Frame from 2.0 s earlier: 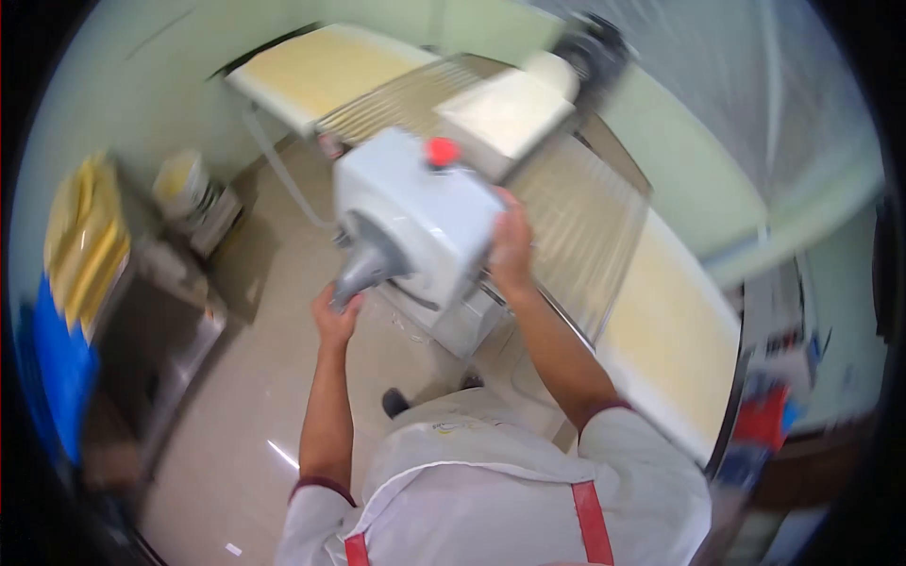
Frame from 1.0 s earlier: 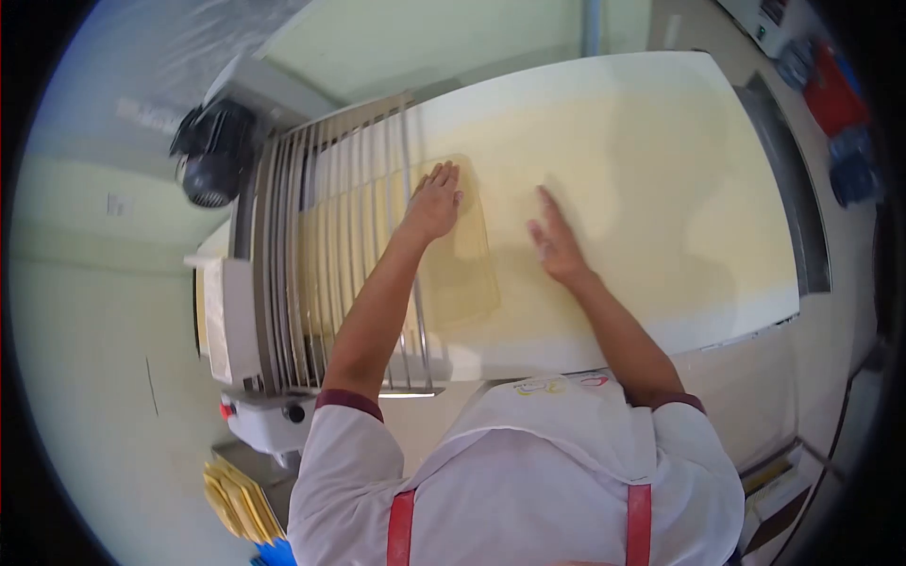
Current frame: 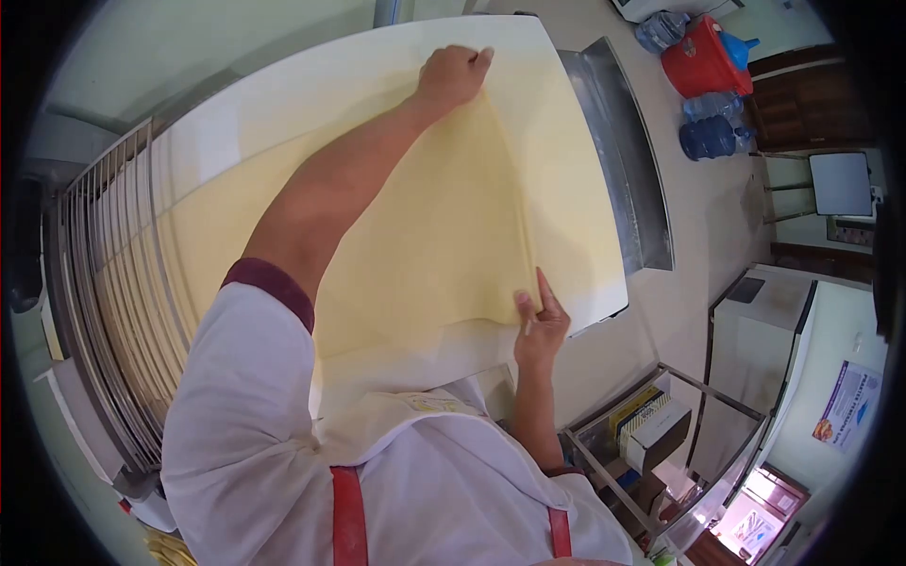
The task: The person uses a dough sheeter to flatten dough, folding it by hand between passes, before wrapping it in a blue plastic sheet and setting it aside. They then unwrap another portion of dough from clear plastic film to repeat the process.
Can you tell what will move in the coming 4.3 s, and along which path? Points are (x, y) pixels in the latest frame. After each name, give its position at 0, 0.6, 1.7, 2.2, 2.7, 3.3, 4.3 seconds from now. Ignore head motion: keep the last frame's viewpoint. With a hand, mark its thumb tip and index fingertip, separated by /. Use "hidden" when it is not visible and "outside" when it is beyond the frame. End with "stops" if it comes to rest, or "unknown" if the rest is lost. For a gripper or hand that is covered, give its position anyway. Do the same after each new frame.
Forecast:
yellow dough sheet: (389, 241) (151, 360) (293, 301) (336, 269) (266, 354) (325, 259) (318, 309)
left hand: (491, 51)/(465, 75) (92, 125)/(110, 132) (260, 326)/(221, 301) (396, 282)/(394, 264) (402, 324)/(399, 303) (319, 253)/(298, 230) (366, 348)/(344, 324)
right hand: (516, 294)/(535, 271) (212, 434)/(184, 404) (390, 147)/(393, 107) (337, 109)/(357, 106) (317, 91)/(350, 93) (293, 139)/(309, 121) (570, 214)/(575, 173)

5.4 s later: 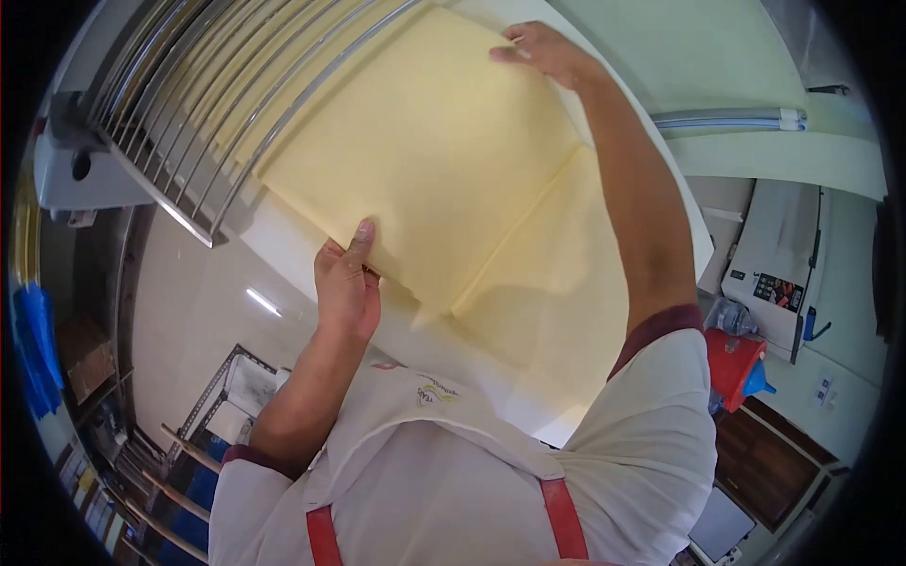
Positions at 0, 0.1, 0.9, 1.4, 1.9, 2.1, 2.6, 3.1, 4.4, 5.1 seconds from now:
yellow dough sheet: (453, 191) (457, 196) (455, 208) (481, 184) (671, 361) (636, 328) (585, 310) (608, 326) (626, 338) (614, 360)
left hand: (368, 222)/(374, 212) (388, 255)/(396, 239) (325, 241)/(334, 227) (399, 211)/(394, 189) (645, 453)/(659, 430) (627, 412)/(645, 390) (656, 222)/(644, 205) (697, 291)/(682, 275) (688, 332)/(702, 317) (648, 376)/(674, 358)
right hand: (491, 54)/(501, 49) (527, 52)/(534, 46) (501, 70)/(516, 58) (535, 52)/(543, 51) (724, 352)/(714, 317) (700, 359)/(685, 332) (584, 419)/(591, 403) (668, 378)/(678, 366) (653, 376)/(664, 355) (615, 414)/(630, 398)

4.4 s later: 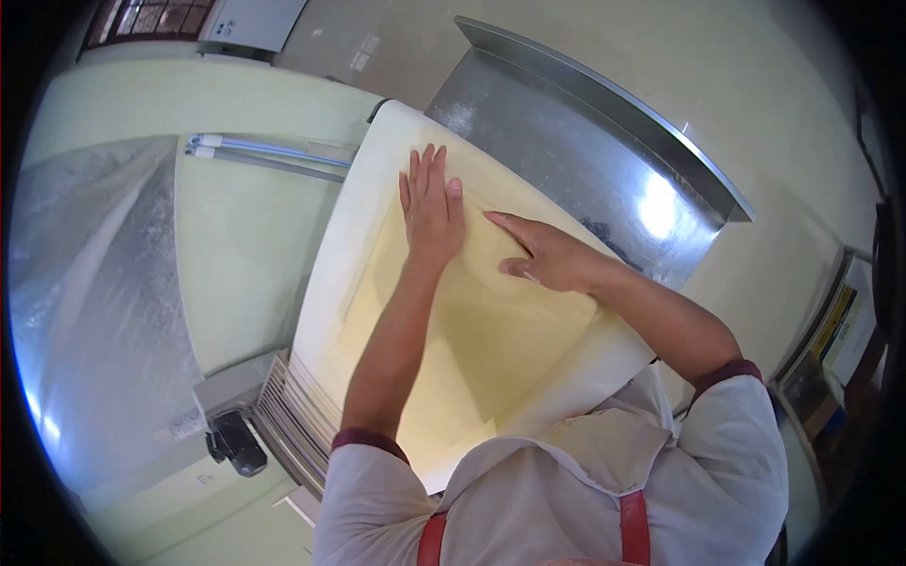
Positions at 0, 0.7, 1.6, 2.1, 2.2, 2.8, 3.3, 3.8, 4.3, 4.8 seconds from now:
yellow dough sheet: (460, 311) (474, 341) (467, 320) (449, 326) (442, 332) (413, 351) (409, 406) (441, 526) (516, 557) outside
left hand: (448, 173)/(425, 145) (520, 250)/(482, 207) (390, 182)/(389, 182) (369, 208)/(357, 200) (346, 302)/(332, 297) (376, 383)/(375, 368) (383, 426)/(382, 401) (468, 562)/(466, 543) outside/(562, 559) outside
right hand: (502, 265)/(488, 219) (572, 319)/(562, 274) (549, 291)/(539, 242) (522, 241)/(520, 215) (500, 244)/(505, 214) (434, 284)/(438, 252) (407, 324)/(409, 285) (424, 499)/(417, 476) (484, 540)/(481, 527) (492, 556)/(490, 547)

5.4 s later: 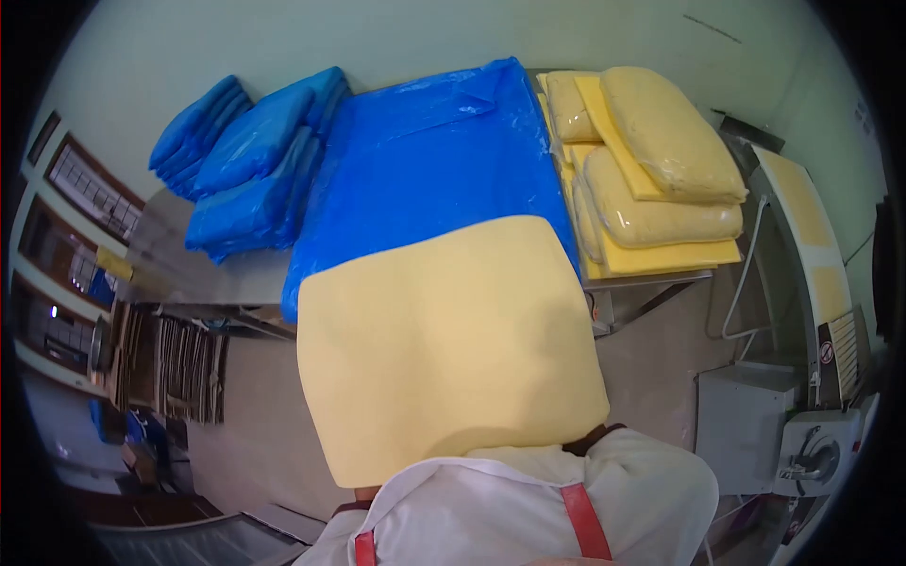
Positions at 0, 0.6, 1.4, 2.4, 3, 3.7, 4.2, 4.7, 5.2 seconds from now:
yellow dough sheet: (450, 347) (432, 244) (436, 219) (440, 194) (428, 196) stops
blue plastic sheet: (432, 177) (432, 177) (432, 177) (432, 177) (432, 177) (533, 205) (424, 276) (416, 271) (427, 233)
left hand: (347, 429)/(359, 426) (330, 263)/(341, 274) (423, 153)/(416, 133) (505, 168)/(498, 142) unknown
right hand: (556, 368)/(564, 366) (506, 247)/(505, 260) (468, 124)/(476, 121) (501, 207)/(518, 181) (566, 274)/(581, 263) (575, 288)/(579, 295) (546, 287)/(552, 283) (510, 277)/(503, 281) (505, 188)/(498, 194)

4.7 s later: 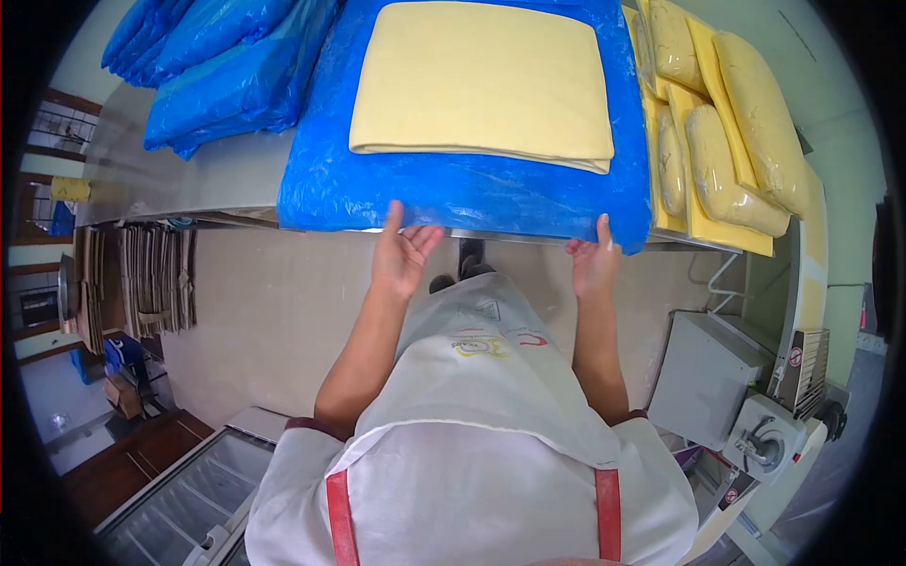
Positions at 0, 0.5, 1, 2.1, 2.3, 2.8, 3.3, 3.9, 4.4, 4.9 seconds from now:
yellow dough sheet: (481, 85) (481, 85) (481, 85) (481, 85) (481, 85) (481, 85) (481, 85) (485, 79) (479, 73) (469, 62)
blue plastic sheet: (467, 170) (476, 126) (479, 141) (450, 101) (447, 131) (475, 136) (470, 112) (486, 97) (475, 102) (467, 94)
left hand: (397, 201)/(409, 208) (329, 103)/(346, 98) (415, 88)/(384, 53) (390, 106)/(367, 81) (298, 190)/(341, 156) (315, 245)/(312, 233) (271, 242)/(270, 240) (481, 17)/(477, 13) (384, 25)/(379, 33) (380, 49)/(364, 66)
right hand: (604, 214)/(592, 214) (613, 107)/(598, 109) (488, 20)/(492, 1) (555, 263)/(549, 249) (533, 295)/(535, 277) (637, 264)/(646, 256) (684, 265)/(689, 264) (514, 21)/(516, 20) (583, 38)/(594, 45) (593, 81)/(597, 77)

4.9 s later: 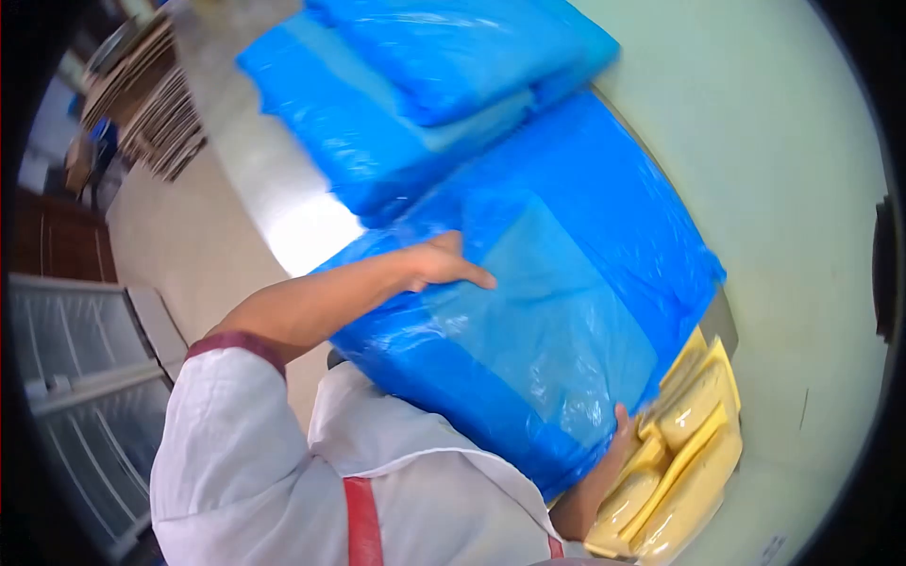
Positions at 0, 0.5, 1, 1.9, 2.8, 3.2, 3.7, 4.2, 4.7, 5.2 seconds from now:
yellow dough sheet: (545, 311) (362, 342) (197, 256) (236, 61) (284, 55) (269, 67) stops
blue plastic sheet: (517, 333) (334, 354) (181, 265) (218, 55) (255, 59) (229, 73) (219, 60) (236, 47) (244, 54) (252, 66)
left hand: (492, 286)/(468, 252) (207, 349)/(227, 285) (96, 277)/(107, 249) (178, 26)/(188, 27) (170, 51)/(178, 59) (166, 67)/(180, 69) (162, 52)/(177, 48) (170, 11)/(179, 7) (237, 12)/(243, 14) (286, 30)/(301, 28)
right hand: (606, 409)/(616, 390) (438, 473)/(491, 427) (194, 290)/(236, 241) (224, 36)/(255, 25) outside (174, 46)/(189, 36) (170, 89)/(189, 90) (182, 139)/(196, 155) (209, 107)/(214, 110) (221, 56)/(226, 75)

